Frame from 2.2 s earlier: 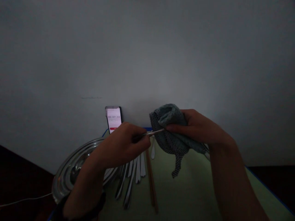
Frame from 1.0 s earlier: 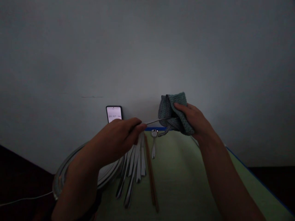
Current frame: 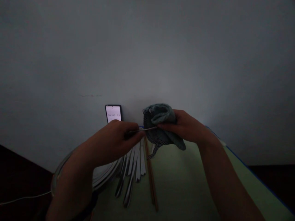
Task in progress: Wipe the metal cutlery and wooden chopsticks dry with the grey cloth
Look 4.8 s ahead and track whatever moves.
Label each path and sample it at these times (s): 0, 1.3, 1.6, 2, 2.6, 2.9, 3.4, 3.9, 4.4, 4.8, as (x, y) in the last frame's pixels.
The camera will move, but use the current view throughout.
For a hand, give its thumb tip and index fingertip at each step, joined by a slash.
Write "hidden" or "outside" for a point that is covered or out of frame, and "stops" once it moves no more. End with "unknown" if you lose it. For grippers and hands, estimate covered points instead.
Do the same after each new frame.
grey cloth: (160, 125) (158, 122) (157, 124) (157, 116) (166, 138) (166, 130) (161, 117) (167, 136) (162, 123) (161, 112)
metal spoon: (150, 128) (146, 122) (145, 123) (146, 124) (149, 126) (150, 127) (150, 129) (151, 130) (149, 123) hidden
left hand: (145, 136)/(139, 143) (147, 127)/(138, 137) (145, 126)/(138, 136) (147, 124)/(141, 134) (149, 133)/(140, 148) (146, 121)/(144, 141) (152, 120)/(148, 134) (142, 111)/(145, 130) (147, 116)/(140, 129) (157, 121)/(154, 129)
right hand: (159, 127)/(151, 120) (154, 120)/(153, 115) (151, 118)/(150, 114) (158, 108)/(156, 118) (159, 136)/(158, 136) (157, 124)/(154, 123) (158, 106)/(158, 116) (162, 131)/(157, 130) (158, 119)/(156, 117) (165, 106)/(158, 111)

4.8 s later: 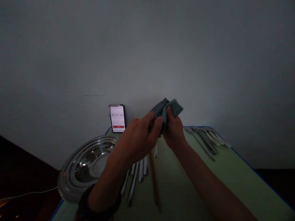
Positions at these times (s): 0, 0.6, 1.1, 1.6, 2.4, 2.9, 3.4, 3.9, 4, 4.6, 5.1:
grey cloth: (166, 112) (165, 112) (161, 113) (166, 120) (170, 112) (172, 110) (160, 119) (155, 139) (155, 141) (170, 146) (159, 148)
metal spoon: hidden hidden hidden (158, 119) (161, 119) (162, 122) (158, 109) (142, 127) (140, 128) (134, 133) (138, 132)
left hand: (162, 120)/(158, 129) (165, 125)/(160, 135) (166, 124)/(159, 136) (153, 123)/(136, 139) (160, 126)/(157, 128) (154, 142)/(154, 152) (156, 134)/(149, 141) (136, 97)/(143, 103) (131, 97)/(138, 108) (109, 106)/(110, 113) (131, 106)/(133, 115)
right hand: (170, 106)/(162, 111) (168, 105)/(164, 108) (165, 111)/(157, 119) (164, 113)/(163, 116) (172, 103)/(168, 105) (172, 102)/(170, 104) (158, 110)/(154, 113) (150, 136)/(149, 140) (147, 140)/(148, 144) (159, 143)/(163, 148) (148, 144)/(154, 147)

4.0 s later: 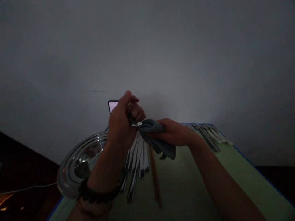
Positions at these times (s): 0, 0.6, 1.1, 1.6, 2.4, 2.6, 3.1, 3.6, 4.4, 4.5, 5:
grey cloth: (156, 138) (171, 143) (160, 145) (173, 144) (170, 159) (170, 159) (170, 159) (170, 159) (170, 159) (170, 159) (177, 138)
metal spoon: (140, 124) (133, 129) (138, 128) (142, 127) (188, 136) (193, 136) (192, 132) (193, 132) (193, 136) stops
metal spoon: (158, 147) (158, 147) (158, 147) (158, 147) (158, 147) (158, 147) (158, 147) (158, 147) (164, 134) (164, 135) (166, 136)
left hand: (131, 91)/(138, 103) (108, 100)/(109, 108) (130, 101)/(133, 110) (116, 101)/(118, 107) (169, 126)/(171, 122) (177, 138)/(177, 133) (167, 144)/(166, 141) (167, 144)/(164, 144) (156, 140)/(156, 139) (156, 140)/(156, 140) (155, 137)/(155, 137)
right hand: (148, 136)/(149, 141) (160, 140)/(164, 145) (149, 141)/(155, 144) (163, 144)/(161, 142) (192, 141)/(188, 139) (196, 144)/(192, 135) (194, 138)/(192, 136) (195, 137)/(193, 135) (176, 136)/(170, 135) (173, 143)/(166, 139) (181, 139)/(179, 135)

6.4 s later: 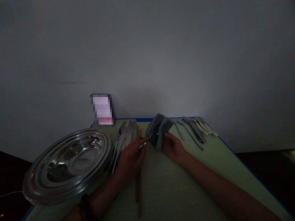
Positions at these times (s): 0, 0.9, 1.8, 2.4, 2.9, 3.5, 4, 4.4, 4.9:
grey cloth: (159, 131) (158, 137) (163, 136) (161, 136) (158, 134) (157, 137) (156, 139) (156, 140) (161, 140)
metal spoon: (147, 142) (148, 143) (151, 150) (150, 147) (152, 135) (154, 137) (155, 139) (155, 140) hidden
left hand: (145, 147)/(150, 139) (142, 144)/(144, 144) (150, 155)/(152, 154) (149, 152)/(152, 149) (147, 148)/(149, 138) (150, 155)/(154, 142) (150, 155)/(154, 144) (148, 156)/(154, 145) (150, 158)/(156, 146)
right hand: (163, 133)/(161, 130) (158, 140)/(158, 136) (166, 131)/(160, 133) (162, 134)/(162, 130) (164, 131)/(164, 129) (161, 133)/(159, 131) (161, 134)/(159, 133) (161, 134)/(159, 131) (165, 130)/(162, 137)

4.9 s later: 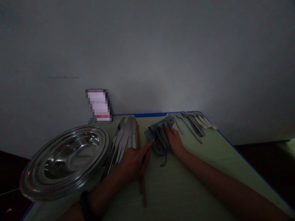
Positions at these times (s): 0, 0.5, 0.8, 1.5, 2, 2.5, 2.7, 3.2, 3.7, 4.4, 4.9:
grey cloth: (159, 135) (156, 136) (157, 137) (157, 135) (158, 138) (156, 138) (159, 133) (158, 133) (155, 133) stops
metal spoon: hidden hidden hidden (148, 139) (149, 138) (149, 137) (149, 131) (151, 133) (151, 134) (150, 137) (148, 137)
left hand: (149, 153)/(154, 141) (146, 147)/(151, 139) (146, 147)/(151, 139) (144, 144)/(149, 138) (145, 147)/(151, 140) (142, 143)/(146, 138) (139, 142)/(144, 138) (143, 144)/(148, 141) (145, 144)/(150, 140) (145, 146)/(151, 144) (144, 145)/(149, 145)
right hand: (164, 125)/(161, 132) (159, 129)/(158, 129) (158, 131)/(158, 127) (161, 127)/(159, 128) (159, 128)/(156, 132) (161, 131)/(160, 129) (167, 127)/(164, 124) (165, 124)/(162, 125) (162, 126)/(159, 123) (160, 131)/(158, 125) (161, 130)/(159, 126)

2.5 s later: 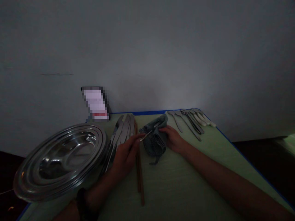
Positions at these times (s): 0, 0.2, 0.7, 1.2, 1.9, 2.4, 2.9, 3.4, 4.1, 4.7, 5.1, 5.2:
grey cloth: (154, 136) (157, 131) (156, 132) (153, 131) (152, 132) (151, 131) (146, 96) (149, 108) (147, 106) (152, 98) (157, 100) (158, 102)
metal spoon: (147, 136) (147, 129) (149, 131) (149, 132) (148, 135) (146, 135) (131, 108) (130, 109) (124, 106) (142, 114) (152, 118) (153, 119)
left hand: (139, 141)/(144, 137) (137, 140)/(142, 136) (140, 143)/(146, 139) (143, 143)/(148, 139) (143, 144)/(149, 142) (142, 144)/(147, 143) (134, 113)/(141, 116) (119, 114)/(118, 125) (118, 105)/(121, 123) (153, 111)/(153, 122) (150, 128)/(152, 129) (151, 129)/(148, 126)
right hand: (159, 129)/(158, 127) (165, 125)/(163, 122) (164, 122)/(160, 123) (160, 124)/(157, 121) (158, 129)/(157, 123) (159, 128)/(157, 124) (156, 86)/(149, 85) (150, 107)/(144, 98) (147, 90)/(147, 100) (168, 82)/(156, 91) (176, 78)/(164, 85) (174, 80)/(162, 87)

